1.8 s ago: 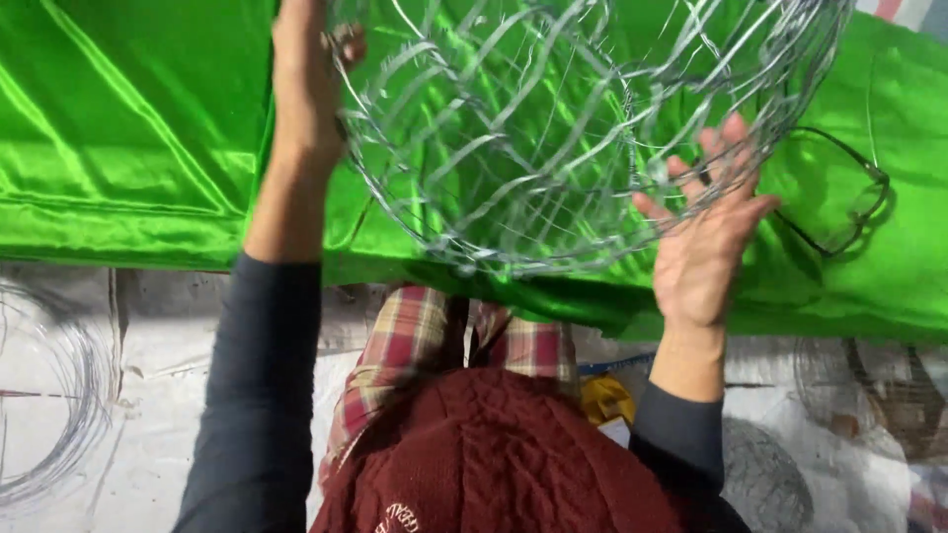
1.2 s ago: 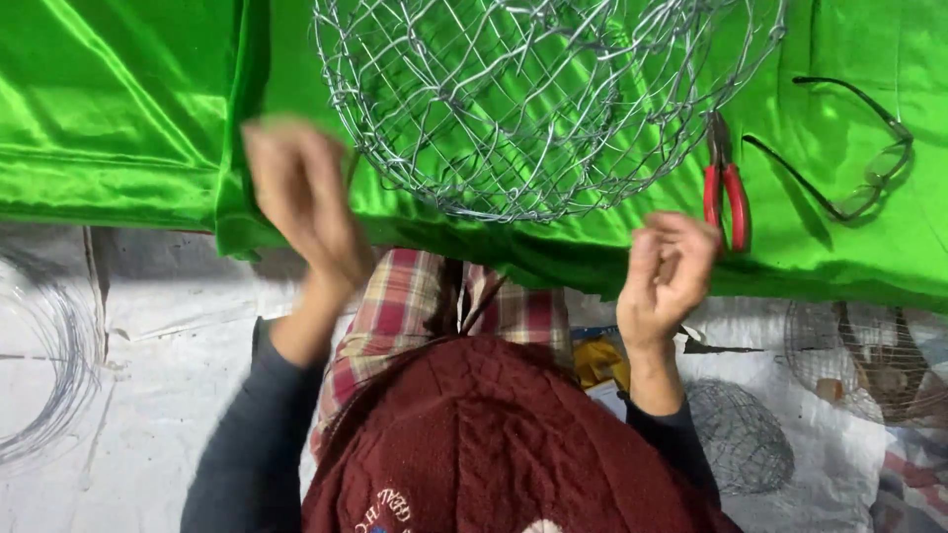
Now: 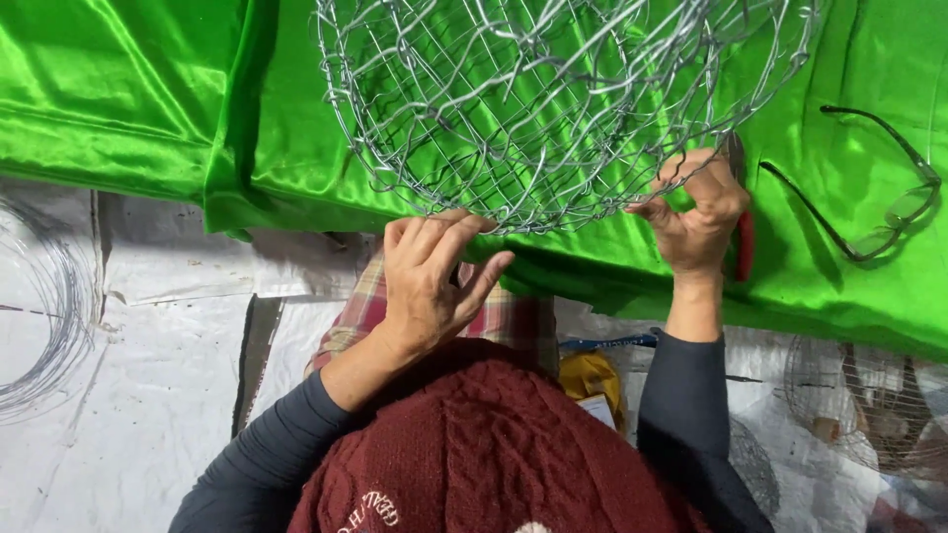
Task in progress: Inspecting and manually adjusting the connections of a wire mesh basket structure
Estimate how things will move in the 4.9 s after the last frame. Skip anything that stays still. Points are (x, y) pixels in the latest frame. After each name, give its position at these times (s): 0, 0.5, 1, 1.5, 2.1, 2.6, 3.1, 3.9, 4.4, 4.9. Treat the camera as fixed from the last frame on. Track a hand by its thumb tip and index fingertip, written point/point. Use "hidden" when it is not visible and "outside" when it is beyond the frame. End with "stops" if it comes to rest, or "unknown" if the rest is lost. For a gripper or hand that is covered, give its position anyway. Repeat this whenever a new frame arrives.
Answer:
large silver wire mesh basket: (548, 81) (544, 70) (568, 67) (550, 81) (554, 79) (558, 81) (554, 67) (579, 84) (585, 103) (576, 103)
left hand: (509, 249)/(492, 219) (329, 128)/(327, 78) outside outside (534, 222)/(527, 195) (544, 210)/(520, 206) (413, 140)/(392, 97) outside (489, 238)/(468, 198) (511, 229)/(499, 210)
right hand: (621, 203)/(653, 183) (858, 106)/(829, 31) (858, 138)/(881, 27) (675, 212)/(748, 167) (566, 230)/(596, 205) (567, 218)/(603, 215) (742, 201)/(764, 160) (666, 235)/(719, 163) (566, 270)/(613, 244) (555, 252)/(582, 238)

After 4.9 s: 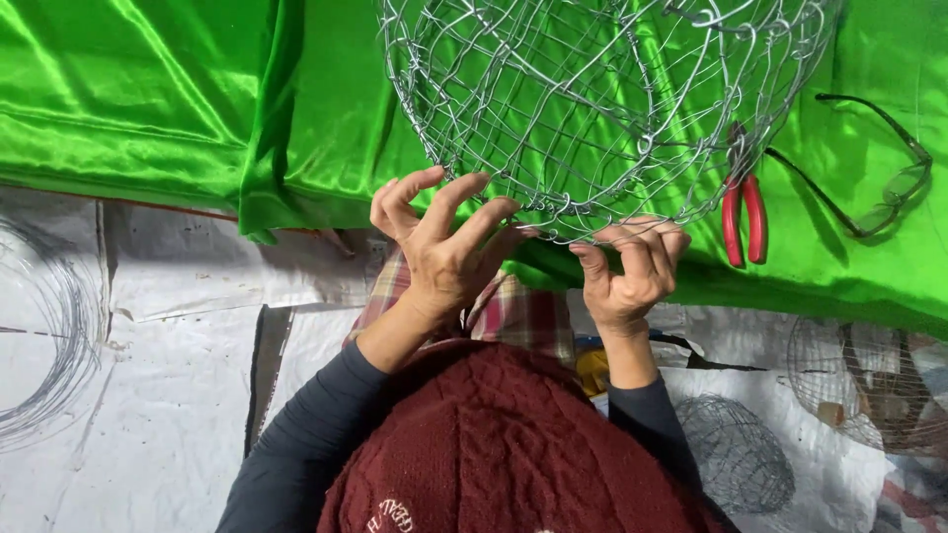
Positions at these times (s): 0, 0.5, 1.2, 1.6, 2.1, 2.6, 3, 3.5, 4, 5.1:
large silver wire mesh basket: (592, 96) (589, 95) (593, 86) (603, 78) (607, 79) (598, 86) (599, 82) (591, 72) (615, 58) (600, 91)
left hand: (529, 223)/(518, 205) (518, 223)/(512, 203) (351, 12)/(428, 17) outside (505, 215)/(496, 172) (524, 211)/(488, 178) (526, 209)/(488, 188) (374, 55)/outside outside (523, 215)/(497, 189)
right hand: (571, 244)/(595, 229) (572, 242)/(599, 233) (773, 165)/(764, 93) (713, 202)/(755, 143) (576, 234)/(623, 203) (563, 229)/(596, 217) (563, 219)/(599, 215) (770, 166)/(773, 122) (776, 166)/(787, 105) (555, 236)/(578, 213)

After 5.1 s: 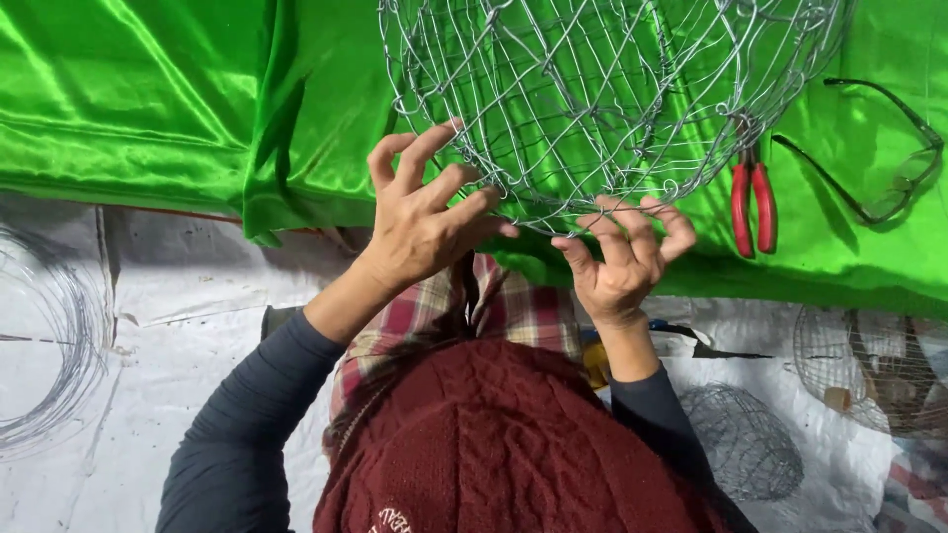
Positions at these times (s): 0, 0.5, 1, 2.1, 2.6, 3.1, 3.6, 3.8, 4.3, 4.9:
large silver wire mesh basket: (600, 89) (604, 89) (583, 97) (583, 97) (583, 97) (583, 97) (575, 95) (577, 97) (581, 110) (576, 108)
left hand: (521, 221)/(493, 194) (528, 220)/(493, 197) (401, 178)/(389, 143) (366, 173)/(384, 164) (393, 168)/(380, 169) (440, 205)/(432, 201) (545, 227)/(544, 199) (547, 221)/(550, 200) (552, 227)/(549, 218) (504, 235)/(469, 190)
right hand: (554, 241)/(578, 217) (553, 233)/(584, 220) (671, 202)/(689, 191) (647, 203)/(649, 197) (637, 201)/(640, 198) (637, 232)/(643, 227) (578, 231)/(650, 197) (573, 234)/(631, 190) (578, 229)/(622, 210) (633, 225)/(693, 209)

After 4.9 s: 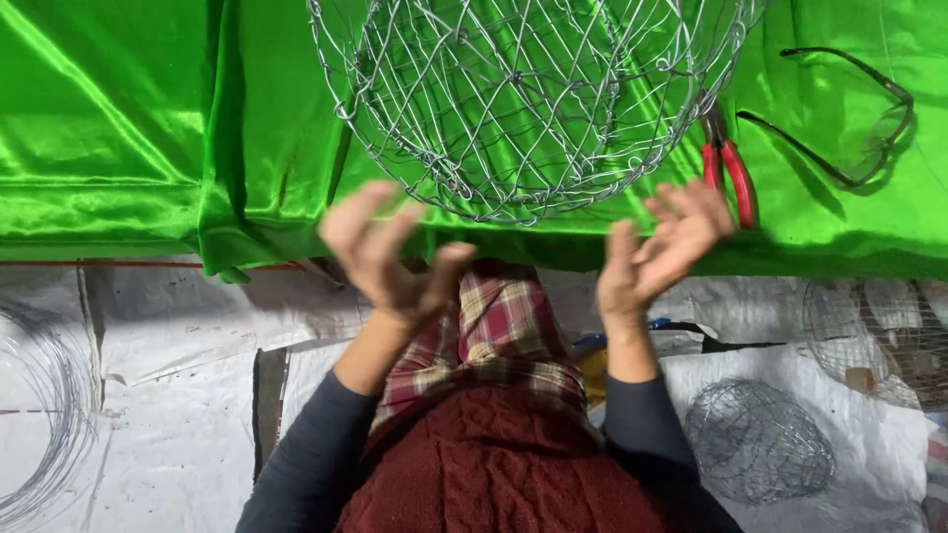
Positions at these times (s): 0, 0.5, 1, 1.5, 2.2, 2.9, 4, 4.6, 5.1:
large silver wire mesh basket: (521, 86) (533, 70) (518, 103) (509, 121) (516, 91) (490, 55) (504, 118) (511, 130) (502, 121)
left hand: (469, 229)/(425, 186) (304, 41)/outside outside/(272, 2) (488, 250)/(479, 219) (414, 223)/(401, 203) (233, 36)/outside (504, 262)/(503, 220) (513, 263)/(493, 243) (505, 269)/(496, 243)
right hand: (608, 206)/(669, 181) (748, 107)/(741, 44) (642, 198)/(707, 147) (561, 234)/(579, 205) (596, 230)/(608, 217) (707, 102)/(683, 37) (585, 226)/(625, 172) (591, 231)/(655, 213) (613, 215)/(669, 190)

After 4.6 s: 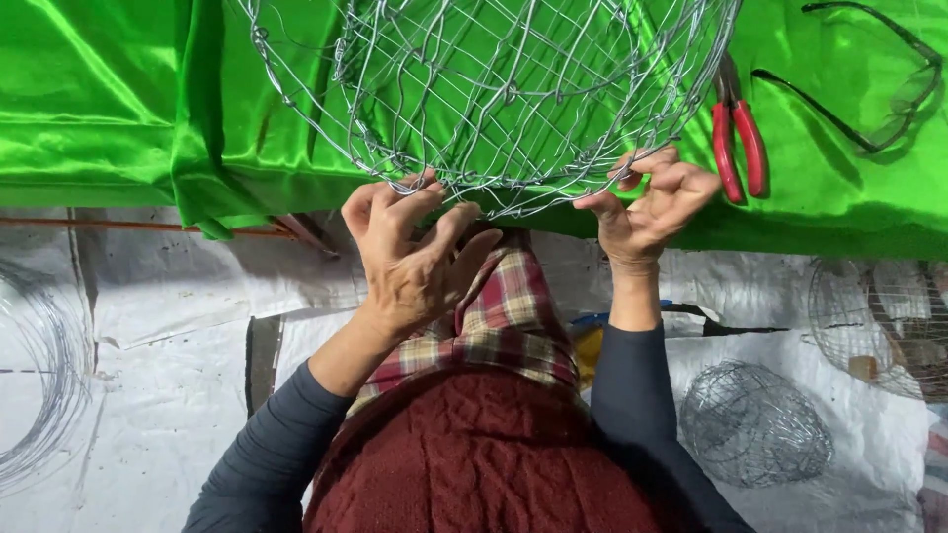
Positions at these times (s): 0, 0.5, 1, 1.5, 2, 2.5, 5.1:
large silver wire mesh basket: (496, 81) (486, 71) (494, 73) (489, 58) (488, 21) (490, 39) hidden
left hand: (497, 231)/(477, 209) (490, 238)/(480, 209) (431, 205)/(390, 164) (410, 204)/(376, 167) outside outside (334, 142)/(285, 73)
right hand: (584, 198)/(655, 180) (608, 182)/(670, 156) (617, 167)/(635, 127) (626, 150)/(643, 125) (722, 47)/outside (618, 136)/(677, 65) unknown

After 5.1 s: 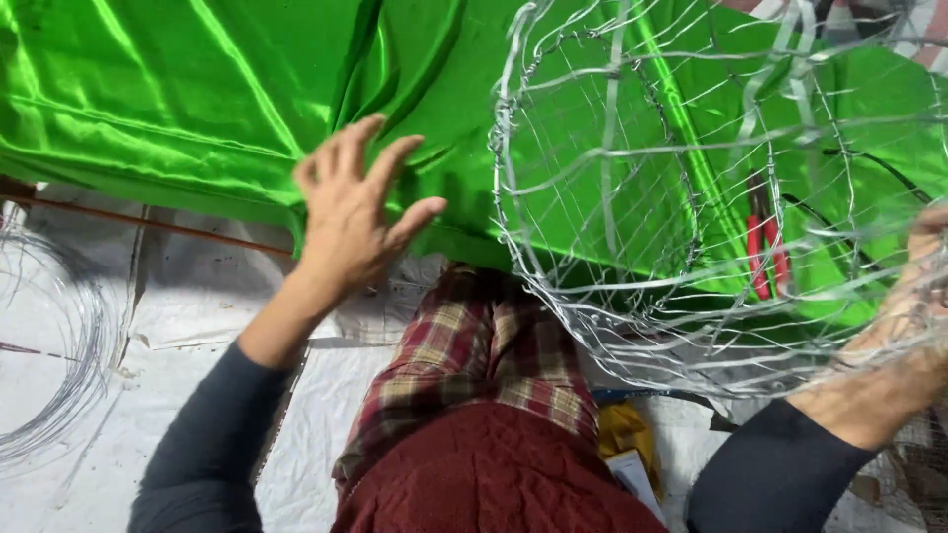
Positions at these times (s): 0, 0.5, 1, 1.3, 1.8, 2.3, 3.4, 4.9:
large silver wire mesh basket: hidden (630, 129) (583, 134) (598, 148) (590, 148) (594, 146) (594, 128) (594, 128)
left hand: (443, 200)/(412, 136) (433, 226)/(421, 151) (435, 224)/(419, 153) (526, 279)/(520, 251) (554, 255)/(570, 239) (581, 263)/(572, 256) (610, 265)/(605, 233) (397, 150)/(386, 98)

